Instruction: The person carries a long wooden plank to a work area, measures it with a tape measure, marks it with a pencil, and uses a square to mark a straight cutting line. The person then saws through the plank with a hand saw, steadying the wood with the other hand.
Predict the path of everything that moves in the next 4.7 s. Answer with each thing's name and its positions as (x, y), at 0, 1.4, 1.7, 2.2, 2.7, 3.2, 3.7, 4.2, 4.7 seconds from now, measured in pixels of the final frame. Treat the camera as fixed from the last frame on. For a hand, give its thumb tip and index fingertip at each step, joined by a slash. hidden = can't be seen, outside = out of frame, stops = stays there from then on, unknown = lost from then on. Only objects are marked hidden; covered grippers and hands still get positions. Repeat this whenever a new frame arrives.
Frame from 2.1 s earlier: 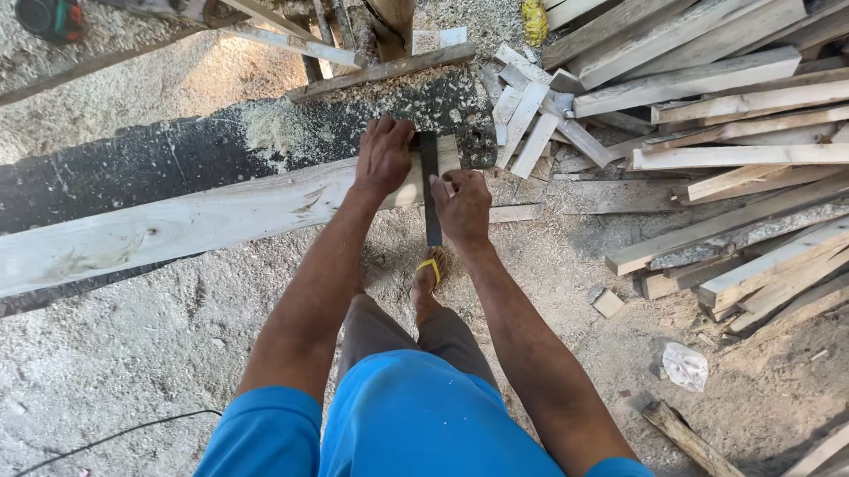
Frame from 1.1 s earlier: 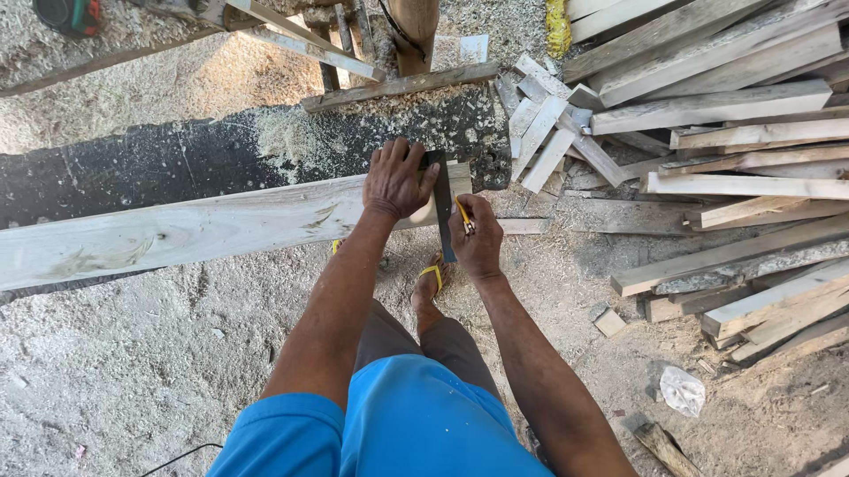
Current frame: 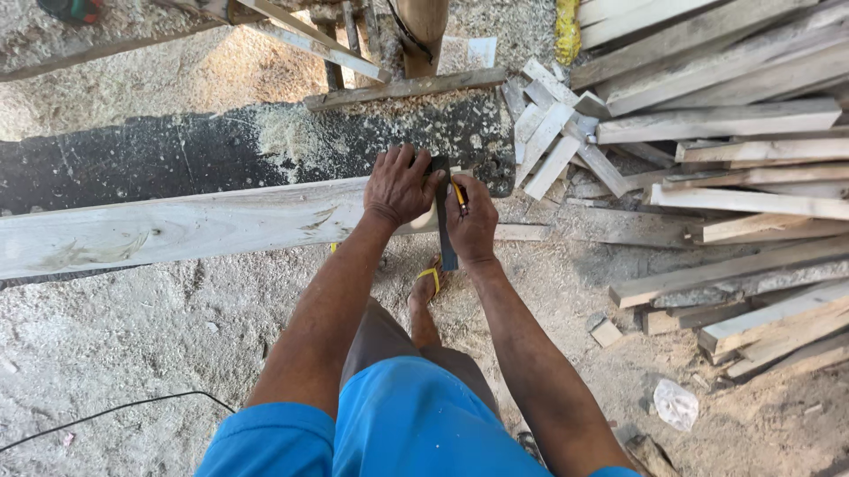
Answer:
metal try square: (444, 209) (423, 194) (416, 200) (420, 204) (420, 203) (419, 202) (419, 204) (393, 202) (364, 201)
yellow pencil: (459, 197) (456, 157) (460, 151) (453, 152) (452, 152) (448, 154) (443, 154) hidden hidden
left hand: (440, 173)/(424, 160) (384, 174)/(361, 178) (382, 188)/(348, 200) (391, 197)/(347, 199) (392, 196)/(345, 195) (391, 197)/(345, 193) (391, 194)/(340, 193) (363, 195)/(320, 199) (336, 196)/(303, 204)
right hand: (451, 189)/(457, 177) (454, 168)/(440, 157) (454, 166)/(449, 156) (445, 172)/(444, 162) (444, 173)/(443, 163) (442, 172)/(443, 167) (436, 167)/(433, 167) (370, 172)/(365, 170) (359, 170)/(354, 167)

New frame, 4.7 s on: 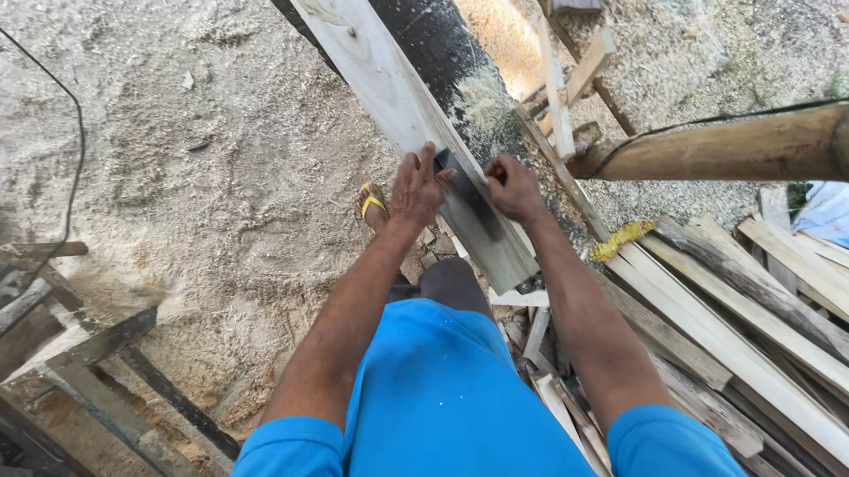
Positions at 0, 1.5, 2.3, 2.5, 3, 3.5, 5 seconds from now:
metal try square: (468, 193) (387, 79) (342, 15) outside outside outside outside
left hand: (459, 168)/(436, 144) (363, 56)/(297, 7) outside outside outside outside outside
right hand: (489, 175)/(488, 169) (443, 104)/(447, 99) (406, 49)/(412, 44) outside outside outside outside

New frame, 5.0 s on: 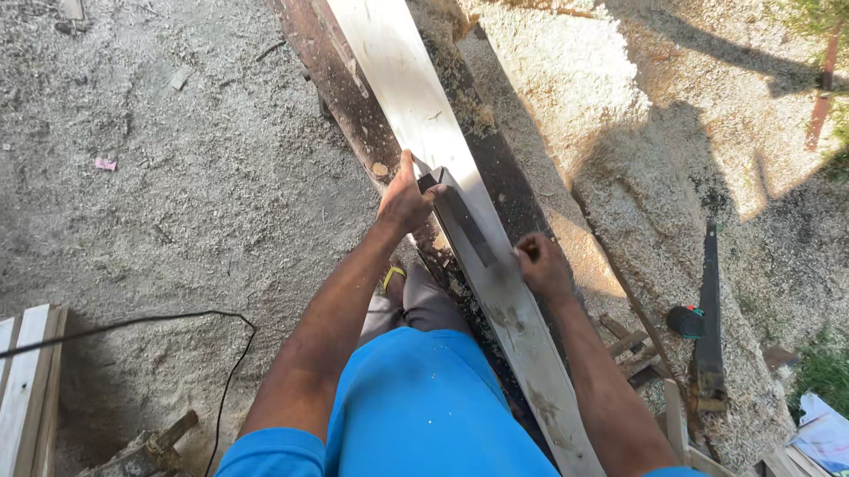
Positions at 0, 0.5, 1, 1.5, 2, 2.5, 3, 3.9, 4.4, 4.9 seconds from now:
metal try square: (462, 216) (440, 159) (415, 106) (395, 54) outside outside outside outside outside outside
yellow pencil: hidden (459, 76) (481, 138) (441, 32) outside outside outside outside hidden hidden
left hand: (445, 185)/(403, 145) (419, 132)/(373, 90) (387, 73)/(344, 33) (364, 17)/outside outside outside outside outside outside outside
right hand: (515, 248)/(520, 243) (435, 70)/(440, 63) (467, 139)/(469, 135) (421, 36)/(426, 29) outside outside outside outside outside outside

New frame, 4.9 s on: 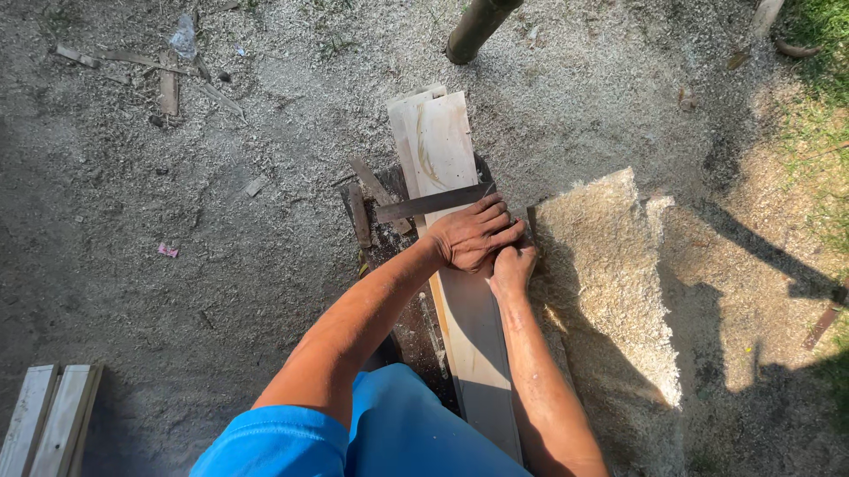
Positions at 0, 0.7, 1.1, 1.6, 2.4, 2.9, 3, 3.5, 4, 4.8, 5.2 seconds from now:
metal try square: (435, 203) (435, 201) (434, 203) (426, 204) (437, 200) (433, 186) (434, 184) (432, 180) (431, 183) (424, 186) (428, 178)
yellow pencil: hidden hidden hidden (453, 181) (493, 176) (506, 168) (509, 166) (504, 162) (488, 156) (456, 158) (547, 167)
left hand: (494, 258)/(522, 224) (498, 257)/(526, 221) (499, 253)/(524, 221) (493, 251)/(506, 235) (491, 250)/(507, 232) (490, 234)/(506, 215) (486, 235)/(499, 216) (489, 230)/(501, 211) (488, 232)/(499, 218) (492, 230)/(508, 219) (490, 226)/(502, 211)
right hand: (505, 231)/(497, 221) (508, 229)/(497, 228) (509, 235)/(502, 229) (444, 184)/(446, 178) (491, 175)/(494, 172) (502, 166)/(506, 162) (504, 166)/(507, 162) (500, 162)/(501, 157) (481, 154)/(482, 152) (451, 160)/(453, 160) (534, 164)/(543, 171)

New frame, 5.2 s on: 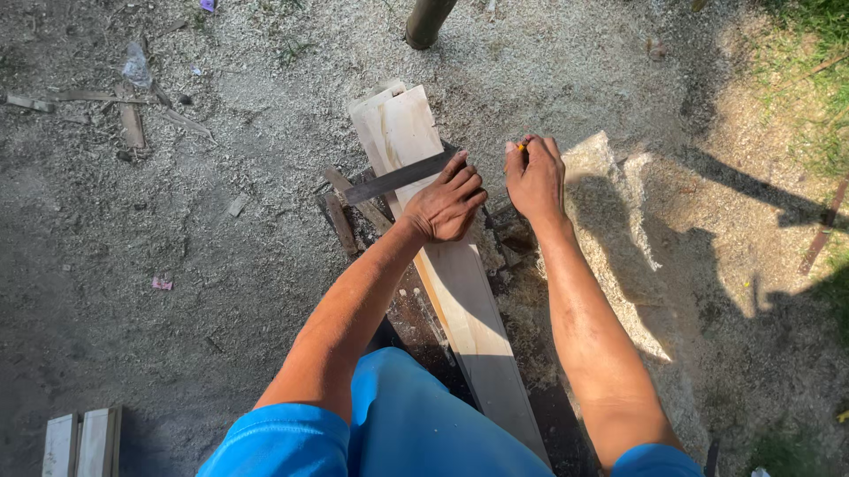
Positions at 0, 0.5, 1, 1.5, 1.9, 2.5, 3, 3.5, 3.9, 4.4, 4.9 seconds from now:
metal try square: (405, 175) (505, 287) (582, 279) (632, 316) (621, 332) (621, 332) (621, 332) (621, 332) (621, 332) hidden hidden
yellow pencil: (520, 146) hidden hidden hidden (626, 348) (626, 348) (626, 348) (626, 348) hidden hidden hidden
left hand: (473, 212)/(482, 196) (583, 232)/(582, 211) (579, 320)/(581, 271) (538, 369)/(539, 341) (555, 389)/(561, 361) (531, 467)/(525, 444) outside outside outside outside outside
right hand: (506, 145)/(516, 150) (557, 244)/(540, 244) (579, 310)/(580, 305) (621, 321)/(655, 320) (580, 386)/(597, 384) outside outside outside outside outside outside

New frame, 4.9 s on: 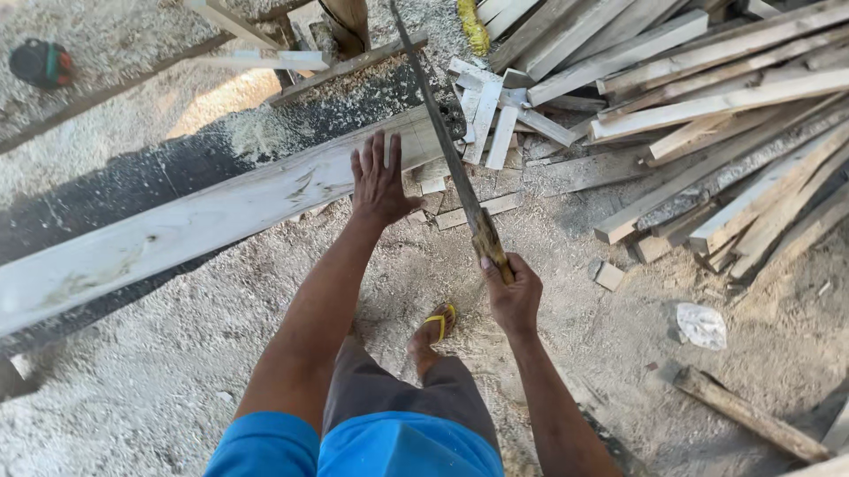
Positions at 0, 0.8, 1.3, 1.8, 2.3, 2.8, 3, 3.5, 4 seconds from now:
hand saw with wooden handle: (447, 146) (401, 143) (365, 149) (362, 152) (365, 156) (364, 146) (384, 200) (380, 190) (377, 181)
left hand: (425, 207)/(394, 131) (367, 202)/(349, 128) (352, 135)/(347, 152) (350, 129)/(345, 149) stops
right hand: (486, 262)/(487, 268) (435, 241)/(436, 245) (385, 241)/(394, 233) (400, 232)/(409, 225) (410, 240)/(409, 214) (398, 216)/(400, 193) (427, 287)/(430, 259) (422, 275)/(424, 247) (415, 259)/(416, 237)

